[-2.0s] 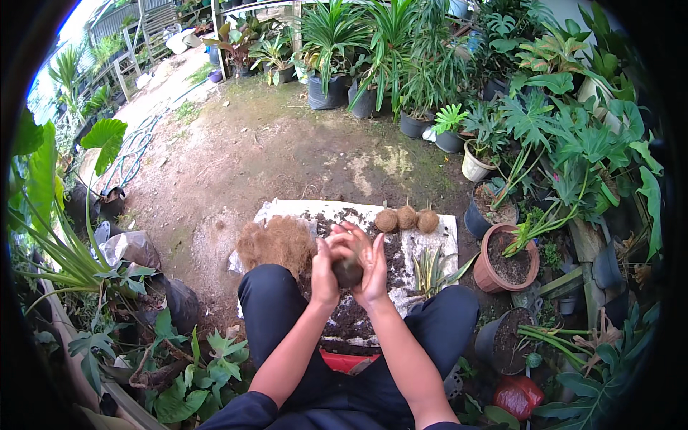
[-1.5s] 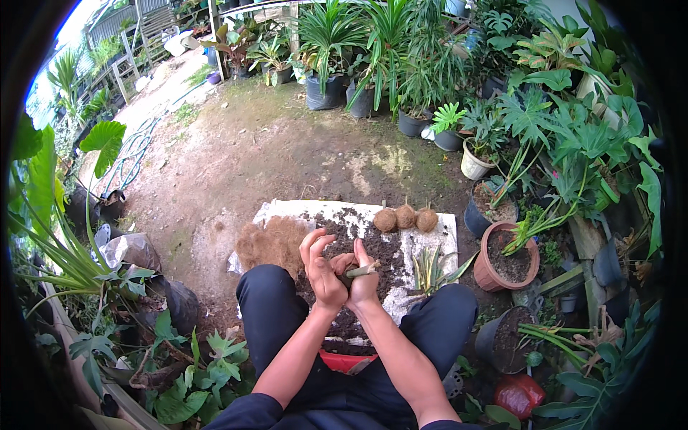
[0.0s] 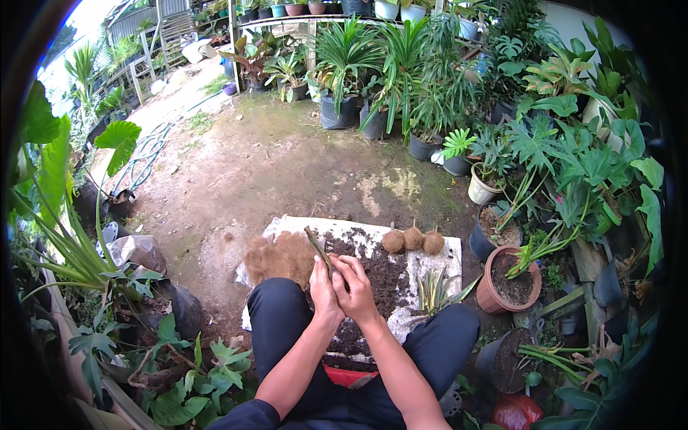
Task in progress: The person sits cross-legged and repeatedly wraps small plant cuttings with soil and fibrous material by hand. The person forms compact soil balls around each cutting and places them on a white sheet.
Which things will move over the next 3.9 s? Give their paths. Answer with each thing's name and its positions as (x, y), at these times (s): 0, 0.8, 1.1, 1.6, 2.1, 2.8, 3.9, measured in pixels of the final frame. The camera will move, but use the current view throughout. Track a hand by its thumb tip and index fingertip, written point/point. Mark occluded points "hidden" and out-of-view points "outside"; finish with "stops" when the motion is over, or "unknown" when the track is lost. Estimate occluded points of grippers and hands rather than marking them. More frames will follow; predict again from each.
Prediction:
left hand: (316, 259)/(334, 255) (333, 262)/(330, 251) (337, 259)/(333, 254) (324, 254)/(329, 258) (333, 267)/(333, 256) (333, 261)/(335, 251) (317, 260)/(339, 248)
right hand: (335, 275)/(334, 258) (355, 265)/(349, 248) (356, 265)/(346, 249) (345, 268)/(344, 254) (354, 261)/(340, 252) (351, 267)/(338, 258) (340, 274)/(340, 272)

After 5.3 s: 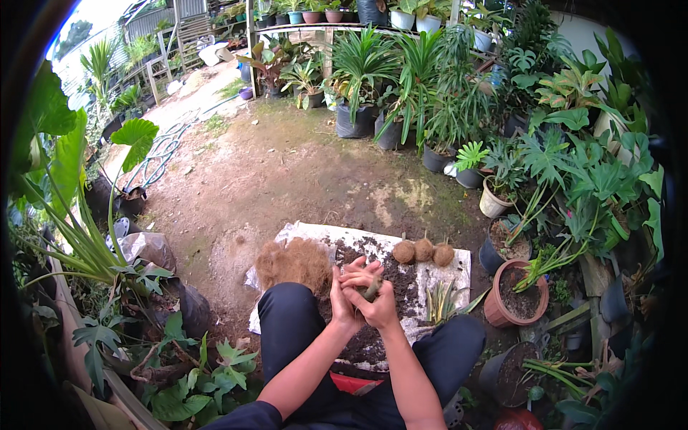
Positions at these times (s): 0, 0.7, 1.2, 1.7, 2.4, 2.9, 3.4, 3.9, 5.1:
dark soil ball with plant cutting: (361, 298) (358, 302) (352, 298) (349, 292) (352, 294) (348, 297) (350, 293) (346, 294) (353, 297)
left hand: (330, 267)/(359, 260) (327, 268)/(354, 262) (323, 273)/(342, 263) (327, 266)/(340, 259) (336, 273)/(352, 268) (336, 278)/(349, 275) (335, 274)/(349, 272) (327, 260)/(346, 265) (352, 270)/(344, 268)
right hand: (349, 286)/(348, 285) (347, 283)/(345, 283) (351, 280)/(344, 276) (356, 280)/(347, 261) (360, 278)/(351, 266) (353, 281)/(346, 269) (365, 274)/(353, 261) (356, 280)/(350, 264) (370, 277)/(359, 272)

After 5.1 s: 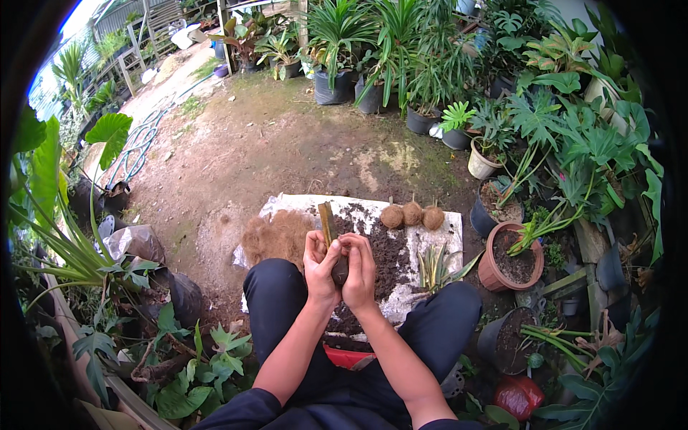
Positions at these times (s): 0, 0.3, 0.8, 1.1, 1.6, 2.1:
left hand: (335, 241)/(327, 239) (342, 248)/(334, 232) (304, 232)/(327, 239) (307, 234)/(327, 237) (313, 232)/(340, 237) (324, 241)/(349, 244)
right hand: (354, 247)/(343, 242) (351, 251)/(349, 237) (325, 264)/(319, 256) (329, 263)/(322, 256) (338, 255)/(331, 244) (341, 255)/(339, 254)

